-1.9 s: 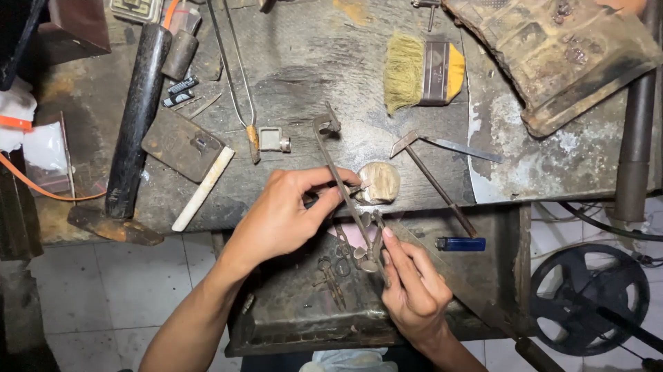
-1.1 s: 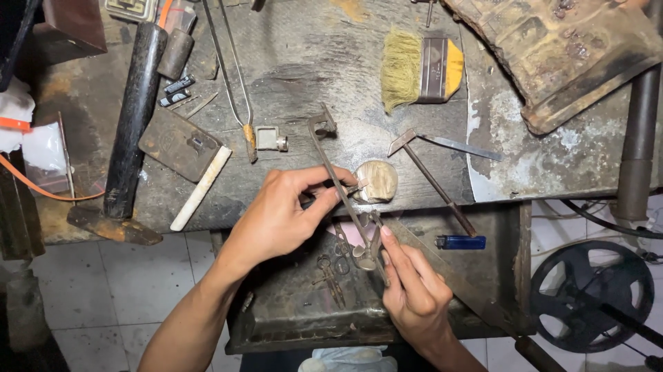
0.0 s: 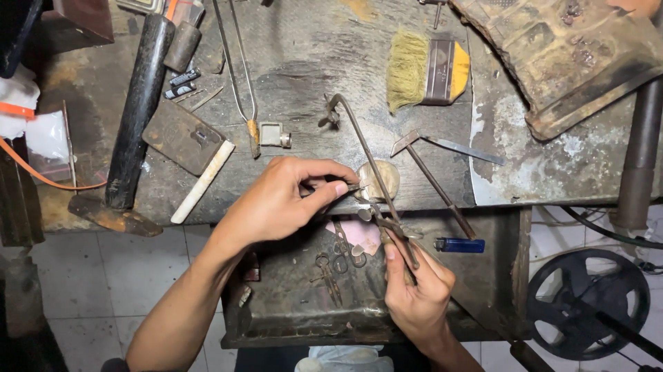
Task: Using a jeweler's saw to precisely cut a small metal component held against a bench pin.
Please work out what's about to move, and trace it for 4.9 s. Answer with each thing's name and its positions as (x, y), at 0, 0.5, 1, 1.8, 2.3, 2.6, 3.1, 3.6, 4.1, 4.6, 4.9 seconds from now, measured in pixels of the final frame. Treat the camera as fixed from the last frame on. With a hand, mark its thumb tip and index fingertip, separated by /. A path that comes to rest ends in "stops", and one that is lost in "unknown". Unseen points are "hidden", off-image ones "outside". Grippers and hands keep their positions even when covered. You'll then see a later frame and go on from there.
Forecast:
jeweler's saw: (385, 196) (393, 194) (386, 196) (415, 217) (399, 195) (399, 194) (396, 201) (400, 228) (389, 207) (391, 237) (376, 206)
right hand: (390, 248)/(391, 232) (390, 248)/(390, 227) (387, 248)/(389, 230) (408, 281)/(413, 275) (392, 252)/(396, 231) (388, 250)/(394, 231) (389, 255)/(396, 236) (395, 282)/(400, 265) (386, 258)/(388, 237) (397, 298)/(400, 298) (384, 257)/(384, 248)

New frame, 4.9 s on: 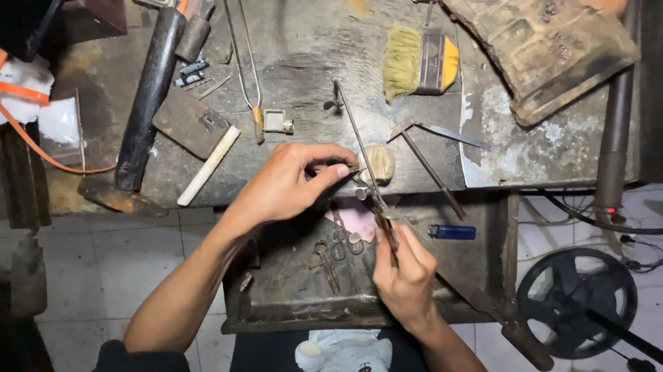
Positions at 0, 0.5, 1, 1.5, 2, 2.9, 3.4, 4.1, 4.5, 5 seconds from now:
jeweler's saw: (373, 186) (375, 201) (373, 193) (384, 216) (373, 194) (375, 195) (382, 209) (378, 194) (384, 216) (375, 191)
right hand: (380, 233)/(380, 225) (390, 249)/(393, 229) (383, 245)/(384, 221) (394, 268)/(397, 244) (385, 248)/(384, 222) (381, 245)/(384, 233) (389, 261)/(390, 261) (387, 250)/(389, 231) (391, 272)/(392, 250) (383, 251)/(390, 258)

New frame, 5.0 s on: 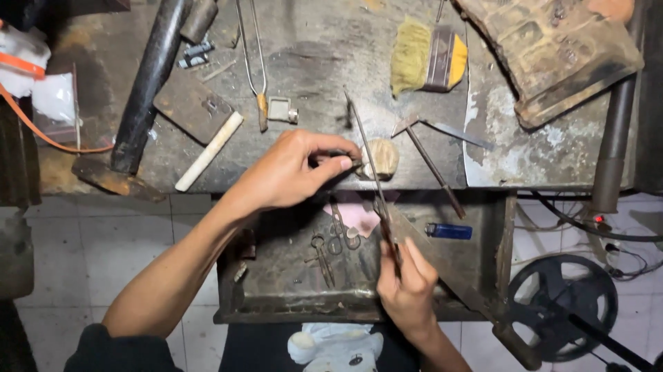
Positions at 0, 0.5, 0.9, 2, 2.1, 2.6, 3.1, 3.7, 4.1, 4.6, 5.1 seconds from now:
jeweler's saw: (377, 188) (384, 205) (380, 207) (492, 193) (492, 193) (447, 197) (393, 217) (461, 202) (389, 205) (389, 204) (393, 218)
black-handled pliers: (321, 159) (322, 161) (322, 163) (310, 208) (295, 199) (215, 187) (295, 207) (289, 171) (325, 169) stops
white wax stick: (209, 152) (209, 152) (209, 152) (209, 152) (209, 152) (248, 162) (320, 218) (232, 156) stops
small metal piece: (365, 164) (365, 167) (364, 168) (346, 192) (343, 191) (327, 184) (310, 177) (319, 157) (366, 166) stops
left hand: (350, 160)/(361, 158) (349, 164)/(360, 160) (348, 163)/(359, 161) (329, 230)/(317, 179) (299, 212)/(294, 187) (235, 181)/(228, 163) (313, 223)/(324, 228) (297, 171)/(310, 151) (347, 169)/(358, 166) (349, 168)/(361, 163) (351, 167)/(363, 164)
right hand: (383, 248)/(388, 255) (387, 257)/(389, 251) (382, 256)/(386, 244) (420, 254)/(456, 227) (418, 254)/(457, 223) (388, 264)/(415, 235) (366, 273)/(382, 252) (409, 271)/(442, 242) (394, 259)/(394, 262) (393, 255)/(391, 263) (406, 275)/(410, 262)

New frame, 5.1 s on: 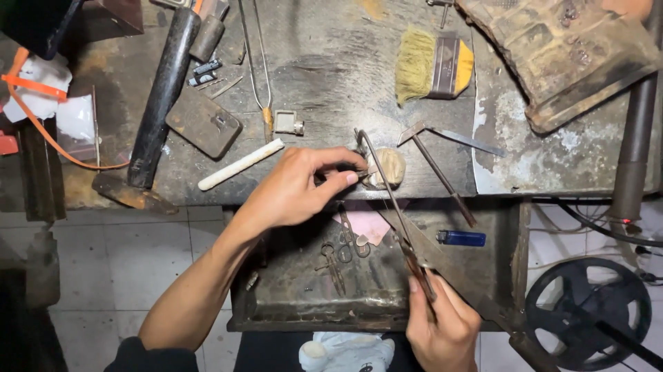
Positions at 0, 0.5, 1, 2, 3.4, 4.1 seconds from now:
jeweler's saw: (401, 224) (395, 202) (401, 210) (392, 195) (401, 209) (400, 208)
right hand: (415, 283)/(418, 270) (399, 251)/(398, 235) (405, 263)/(404, 252) (392, 247)/(391, 249) (401, 264)/(399, 251) (397, 258)/(401, 239)

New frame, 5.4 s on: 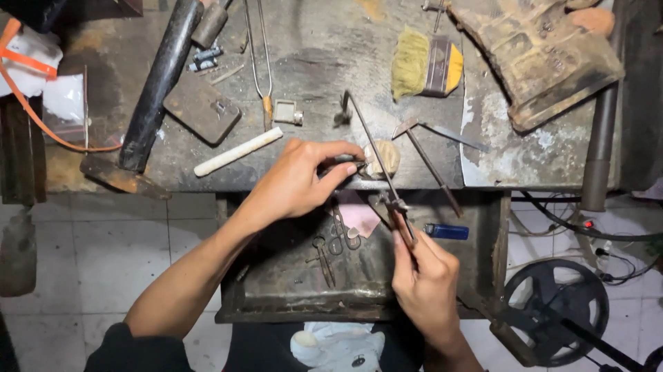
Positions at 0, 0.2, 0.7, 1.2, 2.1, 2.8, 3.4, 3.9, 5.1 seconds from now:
jeweler's saw: (392, 193) (401, 212) (397, 208) (391, 191) (395, 197) (399, 213) (401, 218) (395, 214) (392, 209)
right hand: (398, 237)/(394, 213) (412, 267)/(408, 247) (405, 262)/(404, 236) (397, 238)/(395, 213) (399, 249)/(400, 225) (406, 268)/(406, 245) (410, 272)/(408, 251) (403, 268)/(402, 245) (400, 267)/(397, 254)

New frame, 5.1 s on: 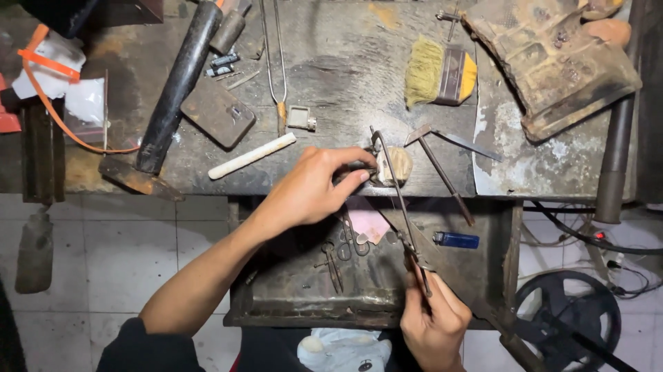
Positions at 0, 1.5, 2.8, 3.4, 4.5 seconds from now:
jeweler's saw: (405, 217) (450, 180) (458, 178) stops
black-handled pliers: (345, 170) (214, 130) (203, 150) stops
small metal piece: (379, 169) hidden (340, 181) (341, 186) (338, 189)
left hand: (367, 173)/(374, 169) (209, 139)/(208, 121) (341, 193)/(331, 188) (342, 194)/(337, 175) (334, 196)/(335, 191)
right hand: (412, 276)/(409, 262) (392, 169)/(384, 143) (384, 233)/(387, 228) stops

